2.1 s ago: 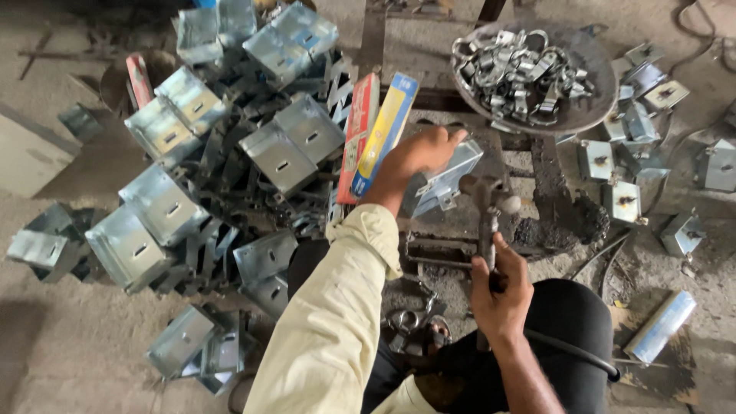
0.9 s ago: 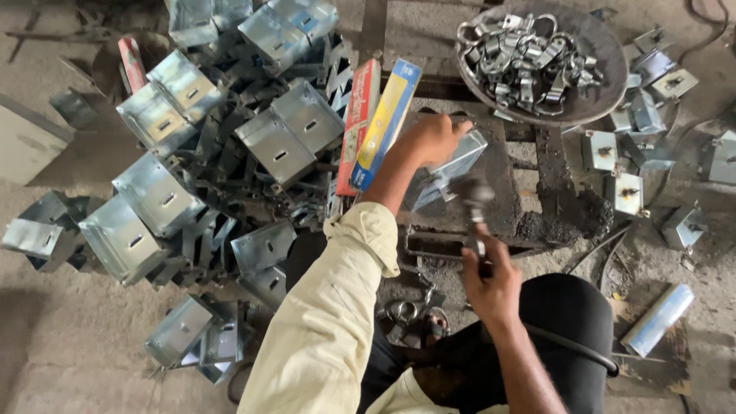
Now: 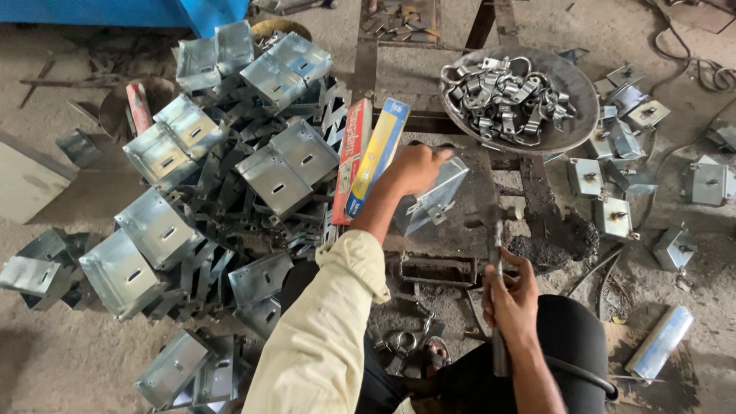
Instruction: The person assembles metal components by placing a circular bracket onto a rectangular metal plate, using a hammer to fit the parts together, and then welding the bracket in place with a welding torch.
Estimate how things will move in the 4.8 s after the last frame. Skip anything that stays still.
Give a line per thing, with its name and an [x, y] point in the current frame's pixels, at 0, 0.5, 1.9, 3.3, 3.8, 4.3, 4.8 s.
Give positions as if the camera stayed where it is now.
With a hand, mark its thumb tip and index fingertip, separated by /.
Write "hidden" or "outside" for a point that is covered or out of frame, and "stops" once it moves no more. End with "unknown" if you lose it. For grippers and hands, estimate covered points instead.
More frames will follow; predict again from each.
rectangular metal tray plate: [435, 197] [423, 186] [430, 205] stops
hammer: [497, 274] [502, 260] [483, 224] stops
welding electrode holder: hidden hidden [633, 356] [512, 319] [506, 317] [504, 313] [503, 312]
left hand: [445, 151]/[421, 181] [401, 215]/[407, 224] [430, 193]/[428, 189] [423, 189]/[427, 183] [424, 187]/[427, 186] [421, 189]/[424, 185] [416, 191]/[425, 184]
right hand: [490, 270]/[500, 254] [491, 253]/[504, 239] [664, 370]/[640, 347] [473, 331]/[536, 307] [470, 330]/[525, 301] [466, 329]/[522, 300] [464, 327]/[521, 300]

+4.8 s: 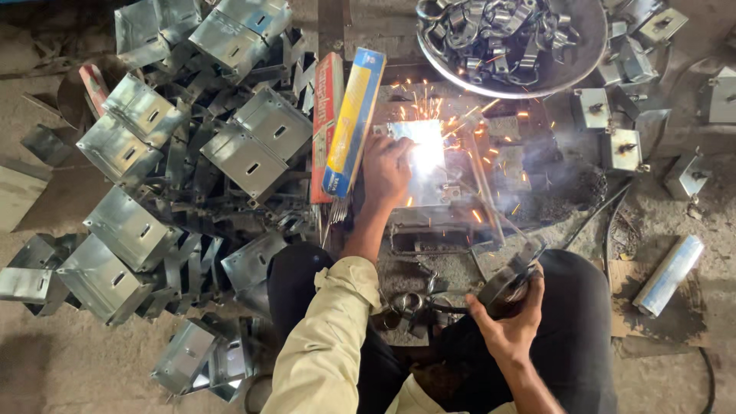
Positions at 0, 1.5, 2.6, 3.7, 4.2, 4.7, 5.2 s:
rectangular metal tray plate: [416, 164] [418, 166] [419, 166] [436, 164] [411, 169] [437, 215] [454, 226]
welding electrode holder: [509, 277] [505, 276] [570, 281] hidden hidden hidden hidden
left hand: [403, 153]/[413, 143] [409, 148]/[413, 145] [411, 148]/[414, 145] [456, 209]/[393, 194] [427, 214]/[361, 179] [379, 237]/[426, 230] [396, 265]/[432, 252]
right hand: [468, 297]/[529, 263] [466, 295]/[522, 260] [558, 297]/[585, 270] [592, 306]/[585, 291] [496, 311]/[493, 302] [505, 308]/[505, 289] [435, 307]/[442, 268]

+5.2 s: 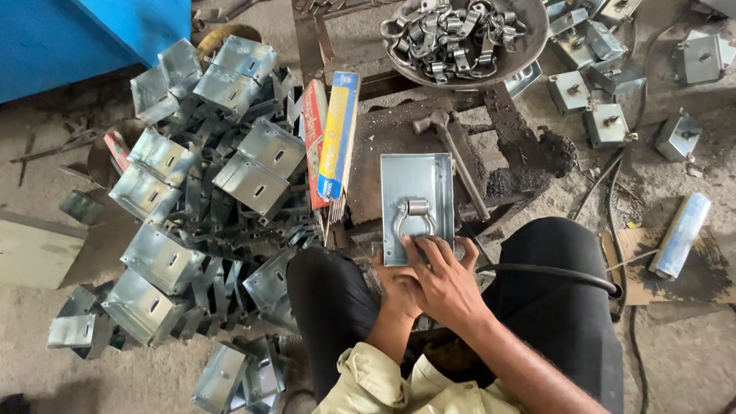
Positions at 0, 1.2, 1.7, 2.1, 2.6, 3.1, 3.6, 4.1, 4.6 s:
rectangular metal tray plate: [416, 207] [412, 171] [402, 166] stops
welding electrode holder: hidden hidden [619, 312] [670, 236] [489, 224] [519, 232] [505, 226] [510, 221] [518, 219]
left hand: [382, 256]/[413, 240] [401, 219]/[364, 179] [376, 211]/[351, 174] [458, 306]/[458, 291] [434, 307]/[429, 291] [438, 310]/[434, 288] stops
right hand: [410, 279]/[409, 243] [658, 285]/[640, 301] [616, 289]/[601, 285] [701, 247]/[675, 243] [457, 249]/[515, 219] [485, 251]/[546, 221] [474, 251]/[528, 218] [479, 247]/[528, 215] [491, 243]/[530, 211]

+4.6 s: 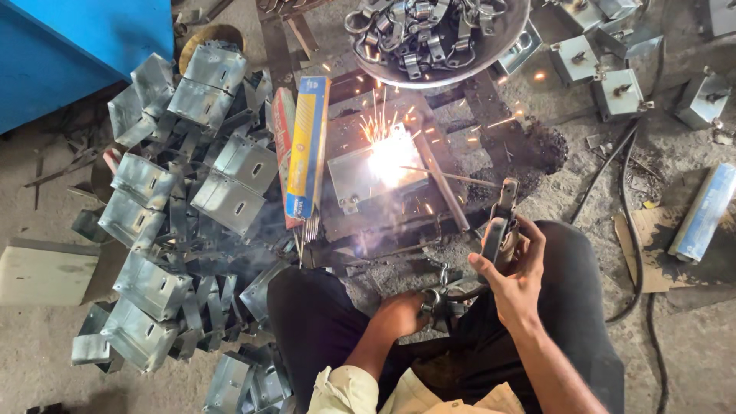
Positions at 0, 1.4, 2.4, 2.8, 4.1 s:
welding electrode holder: [499, 230] [366, 307] [341, 289] [334, 289] [341, 287]
left hand: [428, 320]/[428, 297] [433, 290]/[443, 278] [416, 288]/[429, 278] [406, 299]/[418, 290] [391, 301]/[399, 275]
right hand: [470, 259]/[513, 219] [380, 333]/[370, 302] [373, 325]/[347, 295] [369, 324]/[342, 292] [374, 325]/[348, 285]

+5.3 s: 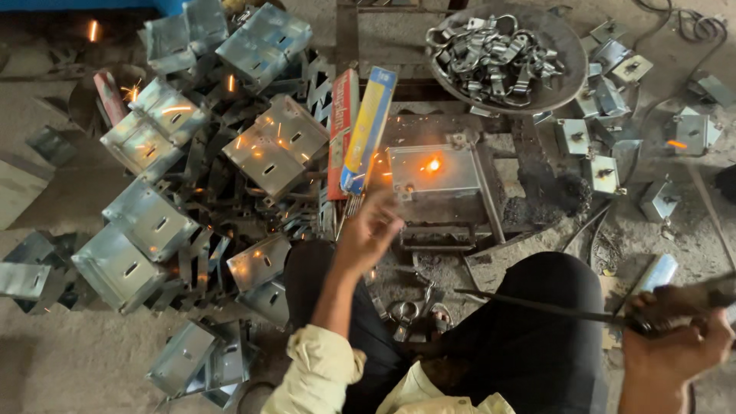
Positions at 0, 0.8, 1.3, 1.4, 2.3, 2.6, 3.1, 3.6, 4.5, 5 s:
rectangular metal tray plate: [434, 171] [435, 190] [522, 31] outside hidden hidden hidden hidden hidden hidden
welding electrode holder: [684, 305] [641, 325] [615, 338] stops
rectangular metal tray plate: [117, 267] [117, 267] [117, 267] [117, 267] [117, 267] [117, 267] [114, 258] [114, 273] [453, 228] [445, 236]
left hand: [405, 232]/[398, 199] [412, 229]/[384, 170] [520, 127]/[463, 90] [549, 108]/[496, 44] [254, 376]/[252, 372] [241, 332]/[239, 326] [150, 276]/[150, 272] [94, 313]/[108, 312] [453, 291]/[461, 279] [470, 296]/[454, 289]
right hand: [694, 315]/[690, 296] [583, 292]/[577, 283] [479, 278]/[470, 272] [481, 278]/[472, 271] [428, 258]/[425, 248] [430, 259]/[426, 250] [432, 260]/[429, 250] [431, 263]/[428, 254] [504, 194]/[501, 189] [483, 112]/[499, 108]

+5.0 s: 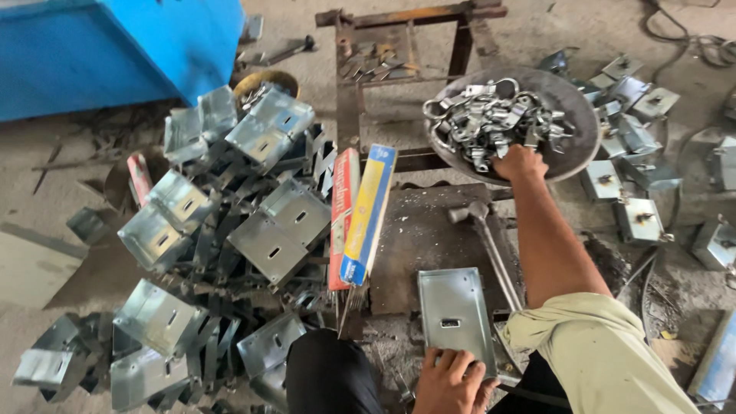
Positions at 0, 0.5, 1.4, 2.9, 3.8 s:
metal ring bracket: hidden hidden [494, 178] [419, 319] [458, 364]
metal ring bracket: hidden hidden [514, 188] [441, 363] [475, 362]
left hand: [494, 384]/[475, 373] [491, 378]/[474, 365] [484, 371]/[474, 348] [405, 311]/[417, 310] [455, 372]/[454, 378]
right hand: [495, 160]/[512, 153] [495, 157]/[516, 156] [518, 182]/[518, 196] [445, 367]/[443, 377] [472, 356]/[466, 372]

